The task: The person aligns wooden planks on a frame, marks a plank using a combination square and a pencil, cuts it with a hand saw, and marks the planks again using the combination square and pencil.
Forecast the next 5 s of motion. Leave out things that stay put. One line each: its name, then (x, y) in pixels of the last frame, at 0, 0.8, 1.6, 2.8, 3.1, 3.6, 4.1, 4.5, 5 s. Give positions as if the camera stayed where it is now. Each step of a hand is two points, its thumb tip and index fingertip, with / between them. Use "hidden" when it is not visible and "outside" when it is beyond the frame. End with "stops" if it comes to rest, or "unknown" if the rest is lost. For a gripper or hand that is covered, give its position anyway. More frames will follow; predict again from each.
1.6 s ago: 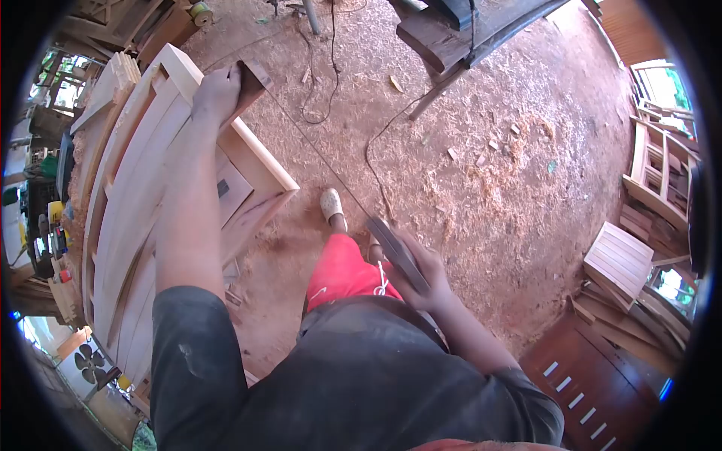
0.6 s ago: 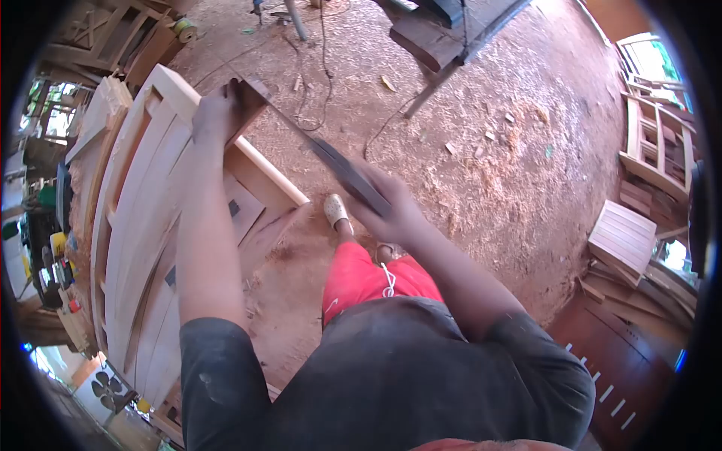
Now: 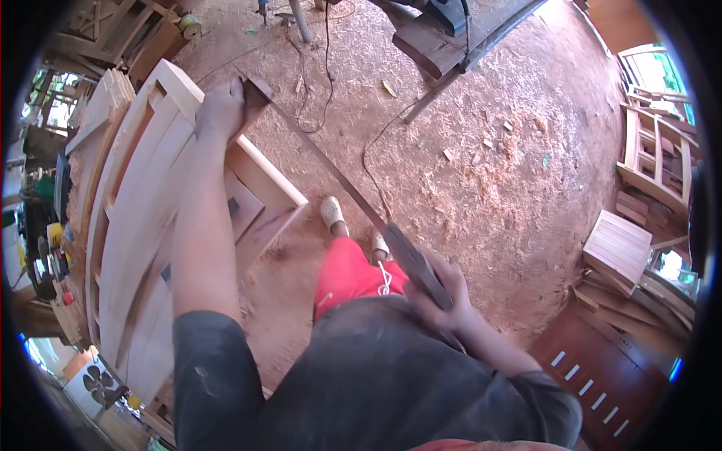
hand saw with dark handle: (352, 192) (310, 141) (247, 75) (333, 171) (257, 88) (257, 89) (311, 144) (274, 105) outside
right hand: (411, 289)/(405, 250) (375, 234)/(364, 195) (295, 147)/(292, 119) (388, 254)/(380, 214) (316, 169)/(307, 131) (315, 165)/(303, 127) (376, 229)/(363, 180) (333, 192)/(324, 148) (502, 92)/(464, 68)

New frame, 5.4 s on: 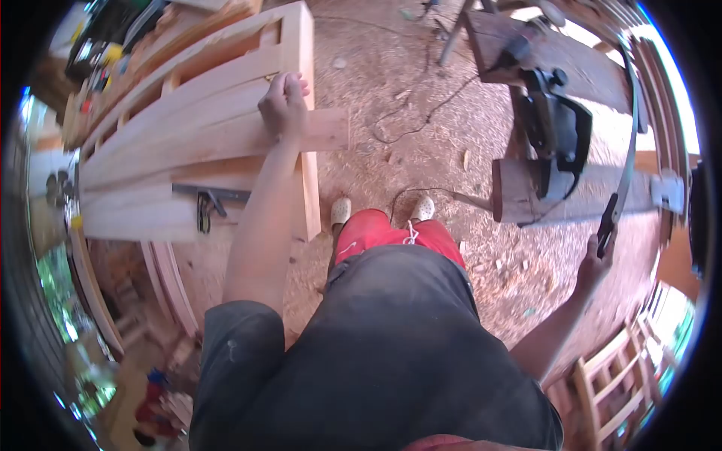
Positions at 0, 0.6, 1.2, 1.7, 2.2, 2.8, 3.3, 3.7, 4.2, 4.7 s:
hand saw with dark handle: (628, 163) (598, 135) (599, 146) stops
long pale wooden plank: (214, 138) (214, 138) (214, 138) (206, 137) (246, 140) (214, 178) (173, 252) (162, 348) (144, 212) (270, 246)
yellow pencil: (270, 79) (284, 74) (269, 87) hidden hidden hidden hidden hidden (168, 358) (197, 284)
left hand: (290, 75)/(299, 76) (313, 78)/(309, 81) (302, 89)/(302, 88) (258, 161)/(255, 156) (173, 155)/(183, 151) (125, 191)/(144, 172) (84, 326)/(96, 272) (145, 348)/(138, 331) (207, 339)/(185, 331) (249, 304)/(224, 303)
right hand: (595, 237)/(611, 225) (575, 186)/(588, 176) (394, 154)/(406, 138) (324, 126)/(328, 137) (470, 145)/(457, 149) (451, 195)/(465, 199) (395, 209)/(402, 200) (390, 158)/(394, 147) (175, 41)/(189, 26) unknown

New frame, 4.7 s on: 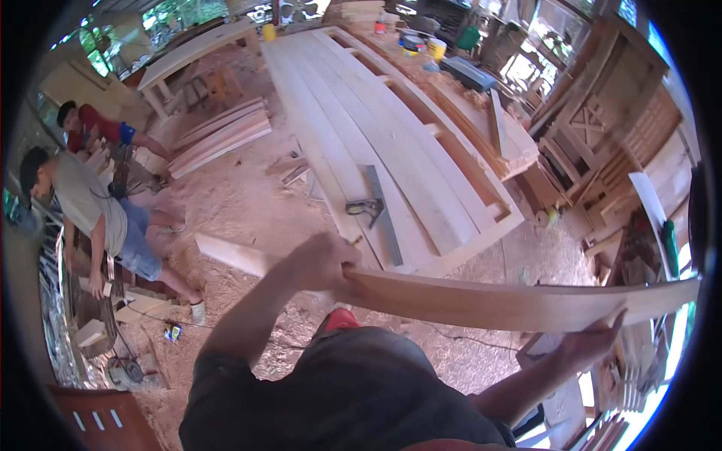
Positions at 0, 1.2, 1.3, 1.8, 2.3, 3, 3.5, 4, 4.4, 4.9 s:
long pale wooden plank: (423, 299) (413, 162) (411, 167) (432, 203) (442, 188) (427, 118) (422, 115) (424, 146) (445, 148) (441, 152)
yellow pencil: (357, 240) (440, 174) (429, 182) hidden hidden hidden hidden (439, 105) (483, 167) (485, 166)
left hand: (365, 294)/(342, 267) (453, 205)/(440, 201) (443, 212)/(428, 210) (424, 227)/(409, 219) (449, 186)/(442, 185) (425, 98)/(419, 98) (423, 98)/(418, 99) (454, 119)/(448, 105) (479, 198)/(497, 174) (486, 198)/(495, 173)
right hand: (625, 313)/(619, 297) (467, 301)/(455, 292) (448, 283)/(437, 277) (483, 369)/(509, 333) (526, 341)/(544, 313) (496, 196)/(507, 180) (496, 194)/(506, 176) (527, 173)/(536, 165) (507, 230)/(514, 222) (500, 232)/(510, 223)

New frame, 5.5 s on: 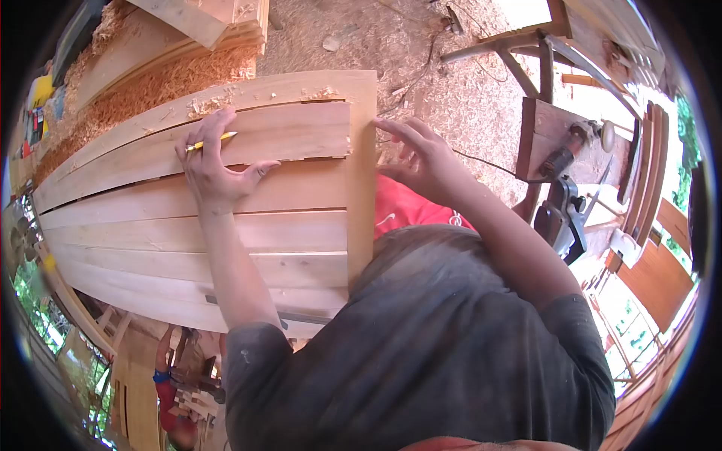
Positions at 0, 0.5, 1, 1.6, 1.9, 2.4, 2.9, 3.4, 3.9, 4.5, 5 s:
long pale wooden plank: (175, 153) (159, 123) stops
yellow pencil: (211, 141) (223, 165) (461, 273) (469, 280) (383, 315) (355, 330) (328, 290) (340, 269) (342, 269) (341, 268) (372, 258)
metal combination square: (282, 317) (282, 317) (282, 317) (266, 312) (259, 335) (326, 286) (315, 222) (329, 182) (330, 177) (331, 177) (331, 183)
left hand: (283, 164)/(233, 113) (256, 171)/(249, 118) (481, 310)/(482, 277) (269, 324)/(254, 307) (256, 348)/(252, 337) (303, 307)/(325, 302) (284, 234)/(316, 222) (293, 182)/(331, 164) (292, 178)/(331, 155) stops
right hand: (385, 171)/(378, 125) (431, 193)/(429, 164) (457, 272)/(457, 264) (460, 284)/(455, 275) (369, 321)/(367, 311) (343, 326)/(350, 322) (319, 278)/(330, 274) (333, 256)/(342, 252) (331, 256)/(342, 256) (331, 255)/(341, 253) (363, 251)/(371, 229)

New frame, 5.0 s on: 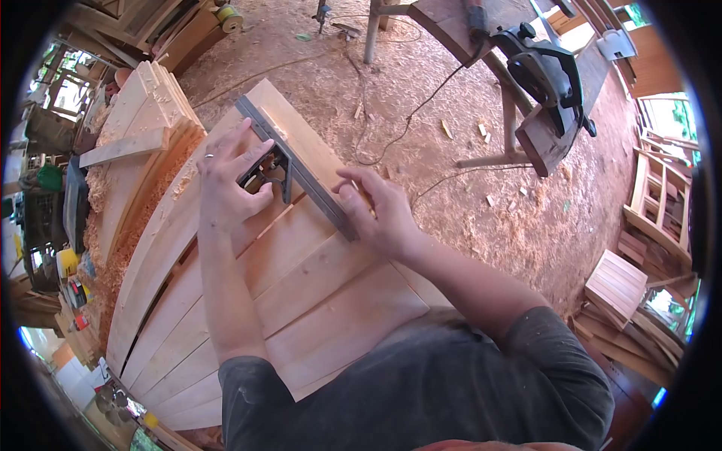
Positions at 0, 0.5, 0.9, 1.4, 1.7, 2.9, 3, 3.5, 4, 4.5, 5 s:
yellow pencil: (363, 198) (302, 141) (295, 132) (286, 121) (268, 106) (289, 97) (287, 98) (286, 101) (282, 102) stops
right hand: (345, 193)/(342, 174) (286, 141)/(289, 135) (281, 137)/(283, 132) (272, 127)/(273, 123) (255, 111)/(258, 107) (292, 104)/(290, 96) (291, 106)/(290, 96) (289, 107)/(289, 98) (288, 109)/(287, 100) stops

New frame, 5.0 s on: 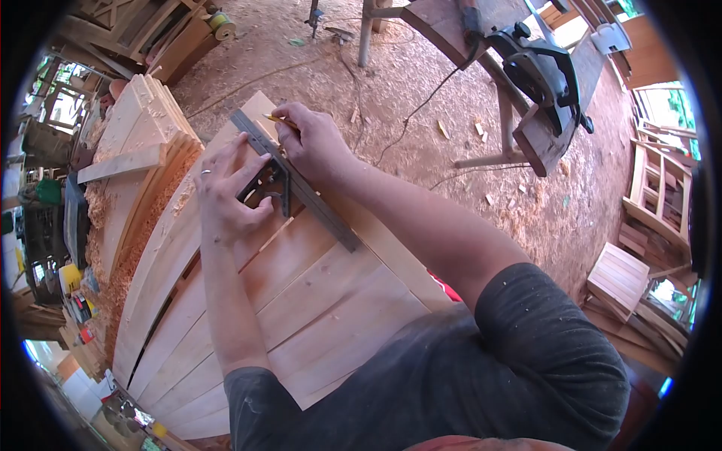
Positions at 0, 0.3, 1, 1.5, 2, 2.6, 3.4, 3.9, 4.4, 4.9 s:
long pale wooden plank: (167, 245) (167, 245) (167, 245) (167, 245) (167, 245) (167, 245) (141, 259) (136, 306) stops
yellow pencil: (275, 118) (259, 121) (258, 118) (276, 122) hidden hidden hidden hidden hidden hidden
metal combination square: (283, 176) (284, 179) (283, 178) (284, 178) (285, 177) (287, 186) (317, 361) stops
left hand: (261, 201)/(267, 157) (260, 201)/(266, 158) (260, 201)/(266, 158) (262, 201)/(266, 160) (265, 202)/(268, 159) (268, 209)/(264, 179) (327, 367)/(316, 366) stops
right hand: (280, 124)/(278, 115) (266, 127)/(265, 121) (271, 122)/(270, 120) (285, 127)/(277, 118) (274, 139)/(269, 130) (450, 194)/(439, 186) (287, 114)/(281, 88) (258, 141)/(261, 109) (256, 157)/(223, 117) (254, 163)/(222, 123)

